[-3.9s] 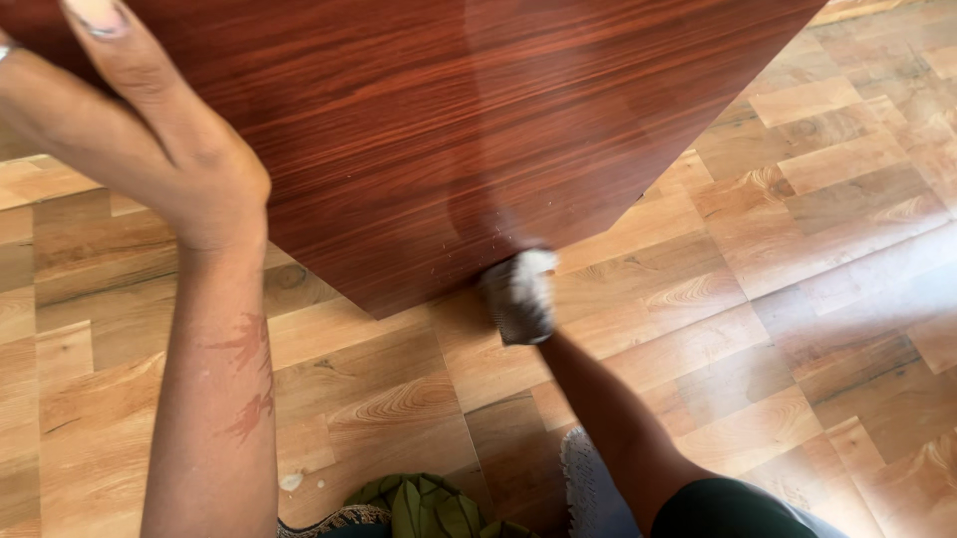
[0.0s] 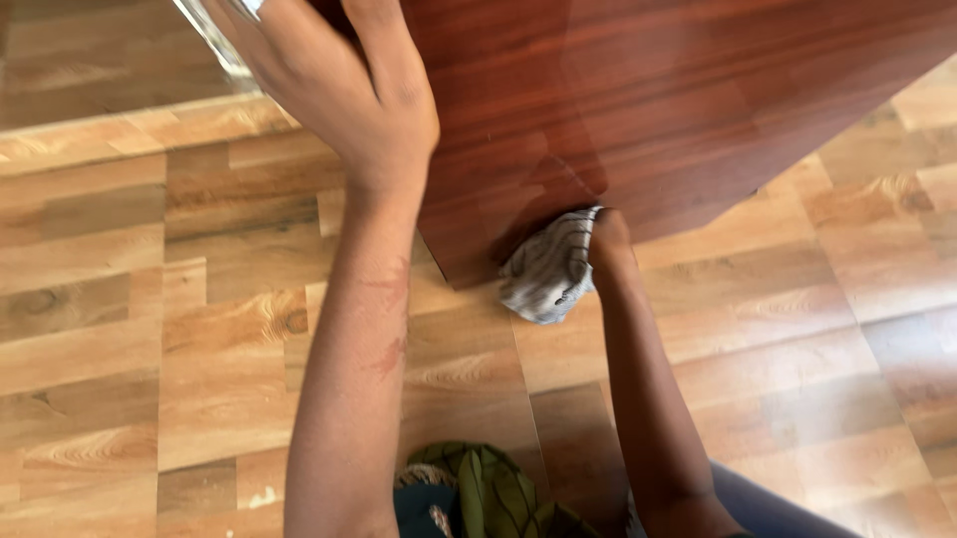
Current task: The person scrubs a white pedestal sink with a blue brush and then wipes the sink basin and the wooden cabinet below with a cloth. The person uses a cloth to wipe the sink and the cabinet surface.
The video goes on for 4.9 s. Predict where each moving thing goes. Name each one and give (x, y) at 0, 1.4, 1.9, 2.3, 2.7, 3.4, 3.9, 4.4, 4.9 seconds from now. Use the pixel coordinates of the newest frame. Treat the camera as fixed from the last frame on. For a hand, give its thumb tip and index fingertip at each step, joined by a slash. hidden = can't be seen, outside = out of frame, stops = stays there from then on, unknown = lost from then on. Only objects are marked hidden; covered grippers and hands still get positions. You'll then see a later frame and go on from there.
grey and white striped cloth: (549, 269) outside outside outside outside outside outside outside outside
right hand: (570, 216)/(564, 215) outside outside outside outside outside outside outside outside

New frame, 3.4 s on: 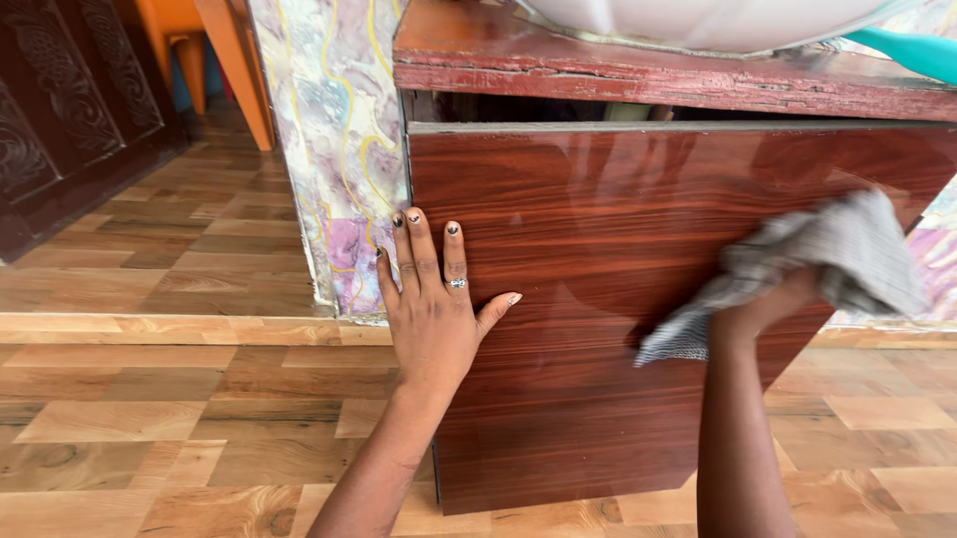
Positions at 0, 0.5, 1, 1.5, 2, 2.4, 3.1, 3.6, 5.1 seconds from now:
grey and white striped cloth: (800, 262) (727, 281) (611, 292) (724, 284) (600, 305) (734, 288) (735, 271) (626, 297) (826, 320)
left hand: (517, 296)/(448, 221) (520, 333)/(450, 229) (511, 320)/(469, 227) (528, 336)/(466, 228) (515, 321)/(470, 226) (536, 323)/(472, 220) (525, 323)/(470, 225) (504, 310)/(472, 222) (534, 332)/(466, 231)
right hand: (745, 257)/(775, 234) (724, 261)/(732, 241) (578, 287)/(607, 246) (708, 248)/(757, 228) (568, 307)/(595, 251) (700, 266)/(734, 243) (705, 258)/(747, 225) (569, 278)/(610, 241) (760, 270)/(809, 256)

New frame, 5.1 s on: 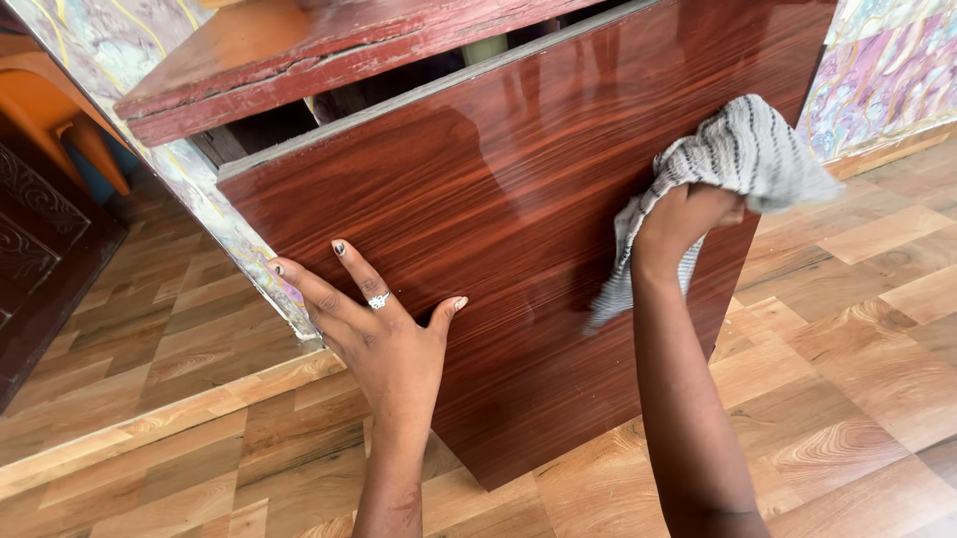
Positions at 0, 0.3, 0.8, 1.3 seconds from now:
grey and white striped cloth: (715, 172) (541, 245) (653, 170) (403, 301)
left hand: (464, 304)/(336, 245) (446, 296)/(334, 247) (457, 303)/(338, 250) (399, 289)/(290, 260)
right hand: (641, 154)/(677, 121) (477, 244)/(491, 203) (629, 165)/(648, 124) (391, 306)/(378, 285)

